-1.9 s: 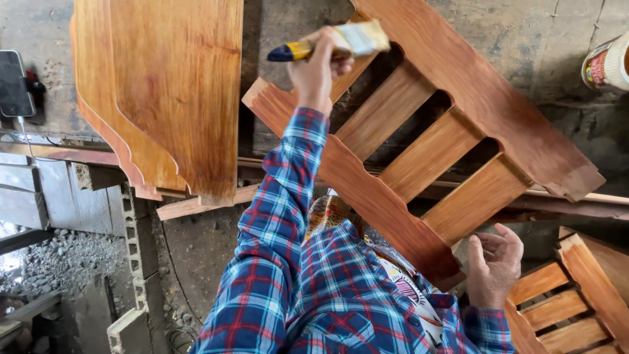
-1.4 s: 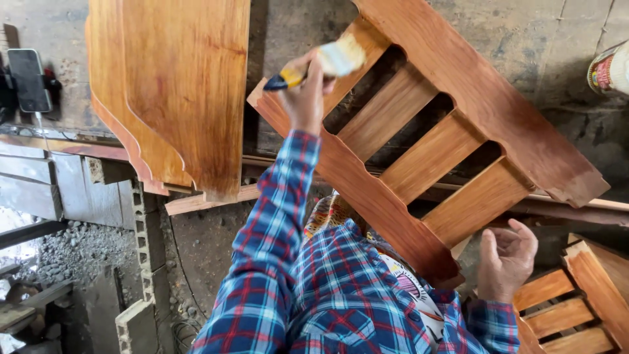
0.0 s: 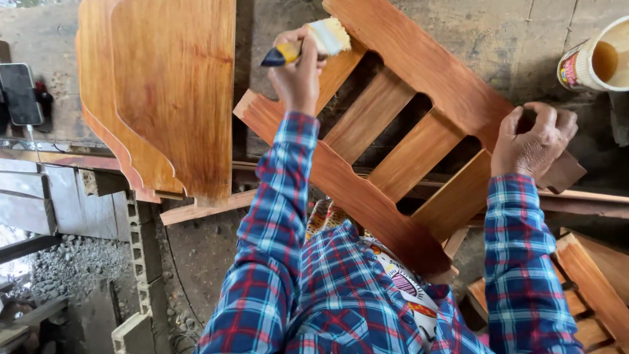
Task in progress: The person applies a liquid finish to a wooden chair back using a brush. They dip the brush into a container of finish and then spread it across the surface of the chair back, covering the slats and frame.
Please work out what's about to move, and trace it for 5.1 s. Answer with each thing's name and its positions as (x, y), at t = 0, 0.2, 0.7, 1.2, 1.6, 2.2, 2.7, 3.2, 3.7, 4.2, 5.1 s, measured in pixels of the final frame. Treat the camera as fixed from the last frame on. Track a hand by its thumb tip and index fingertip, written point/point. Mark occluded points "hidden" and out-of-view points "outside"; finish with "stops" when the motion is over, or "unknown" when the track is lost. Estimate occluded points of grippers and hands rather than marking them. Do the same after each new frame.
paintbrush with yellow and dark blue handle: (307, 44) (287, 71) (305, 60) (254, 123) (270, 106) (266, 108) (297, 82) (288, 104) (306, 54) (244, 110) (379, 31)
left hand: (310, 38)/(309, 36) (292, 66)/(288, 64) (310, 55)/(310, 51) (256, 114)/(257, 113) (273, 97)/(274, 105) (265, 98)/(265, 107) (299, 75)/(296, 74) (291, 98)/(292, 98) (306, 45)/(307, 47) (253, 98)/(247, 96) (391, 25)/(391, 24)
right hand: (522, 112)/(527, 107) (522, 112)/(523, 109) (524, 116)/(526, 113) (521, 114)/(525, 116) (523, 113)/(526, 119) (527, 115)/(528, 119) (522, 112)/(527, 115) (523, 114)/(527, 114) (522, 116)/(525, 119) (519, 116)/(525, 118) (521, 120)/(526, 123)

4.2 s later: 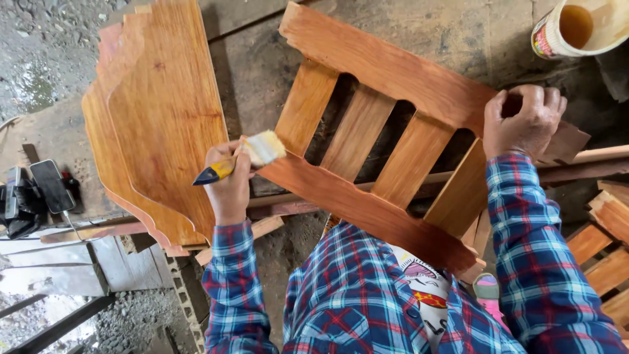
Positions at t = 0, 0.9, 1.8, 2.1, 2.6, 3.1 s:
paintbrush with yellow and dark blue handle: (241, 159) (345, 59) (315, 32) (440, 83) (425, 96) (408, 109)
left hand: (246, 147)/(241, 145) (354, 51)/(354, 49) (405, 44)/(405, 61) (456, 91)/(463, 74) (333, 49)/(331, 67) (420, 108)/(421, 97)
right hand: (508, 96)/(513, 97) (511, 99)/(516, 102) (525, 106)/(524, 97) (527, 104)/(525, 101) (528, 99)/(525, 101) (534, 93)/(526, 101)

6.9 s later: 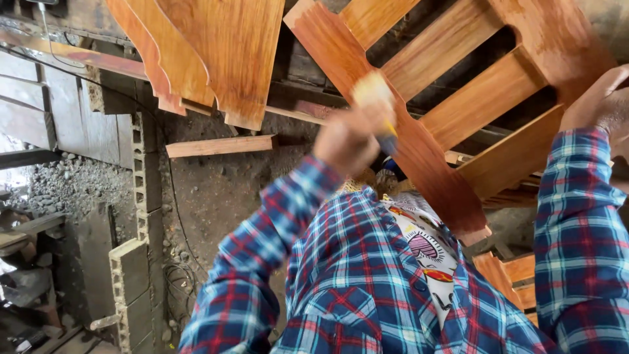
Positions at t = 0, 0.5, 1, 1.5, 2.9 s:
paintbrush with yellow and dark blue handle: (379, 113) (334, 56) (449, 201) (394, 108) (378, 16)
left hand: (367, 128)/(394, 123) (346, 54)/(346, 48) (460, 212)/(459, 210) (400, 114)/(380, 108) (385, 15)/(388, 11)
right hand: outside/(614, 81) outside outside/(620, 68) outside outside

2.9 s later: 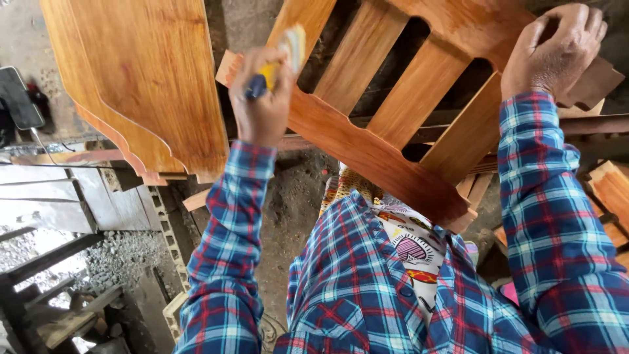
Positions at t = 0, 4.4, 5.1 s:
paintbrush with yellow and dark blue handle: (275, 67) (316, 121) (313, 131)
left hand: (282, 63)/(281, 60) (325, 131)/(327, 132) (320, 144)/(324, 149)

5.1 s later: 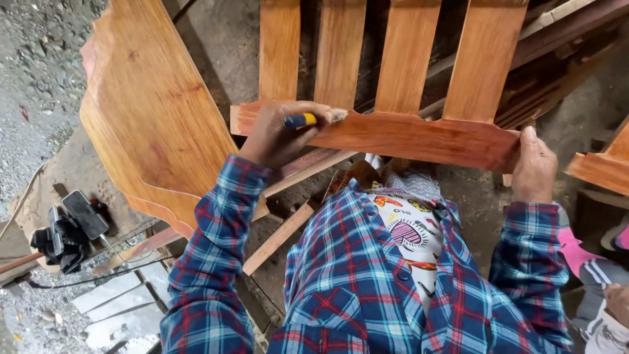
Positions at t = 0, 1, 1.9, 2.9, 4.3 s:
paintbrush with yellow and dark blue handle: (314, 118) hidden (399, 138) (390, 89) (412, 157)
slatted wooden chair back: (378, 54) (387, 54) (376, 68) (378, 62) (383, 59)
left hand: (327, 128)/(331, 130) outside (401, 143)/(411, 140) (407, 102)/(418, 85) (426, 160)/(426, 145)
right hand: (529, 129)/(508, 134) (562, 168)/(546, 194) (525, 159)/(506, 163) (520, 150)/(508, 149) (530, 147)/(516, 156)

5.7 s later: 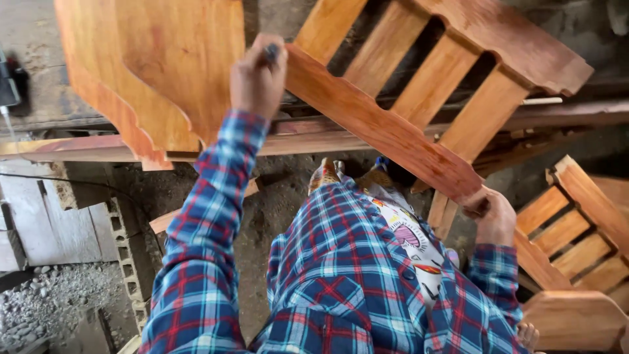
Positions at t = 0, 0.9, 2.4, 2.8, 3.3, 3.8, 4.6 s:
paintbrush with yellow and dark blue handle: (272, 52) (333, 88) (529, 106) (477, 169) (571, 103) (522, 157) (463, 155)
slatted wooden chair back: (418, 71) (402, 73) (399, 72) (389, 73) (386, 74) (405, 72) (395, 71)
left hand: (288, 56)/(288, 50) (350, 91)/(351, 88) (533, 120)/(552, 115) (484, 181)/(493, 176) (569, 105)/(586, 103) (524, 160)/(543, 161) (471, 169)/(485, 165)
right hand: (486, 197)/(478, 191) (484, 194)/(474, 194) (481, 183)/(470, 188) (475, 189)/(466, 193) (471, 199)/(459, 201) (484, 183)/(471, 195) (467, 212)/(457, 206)

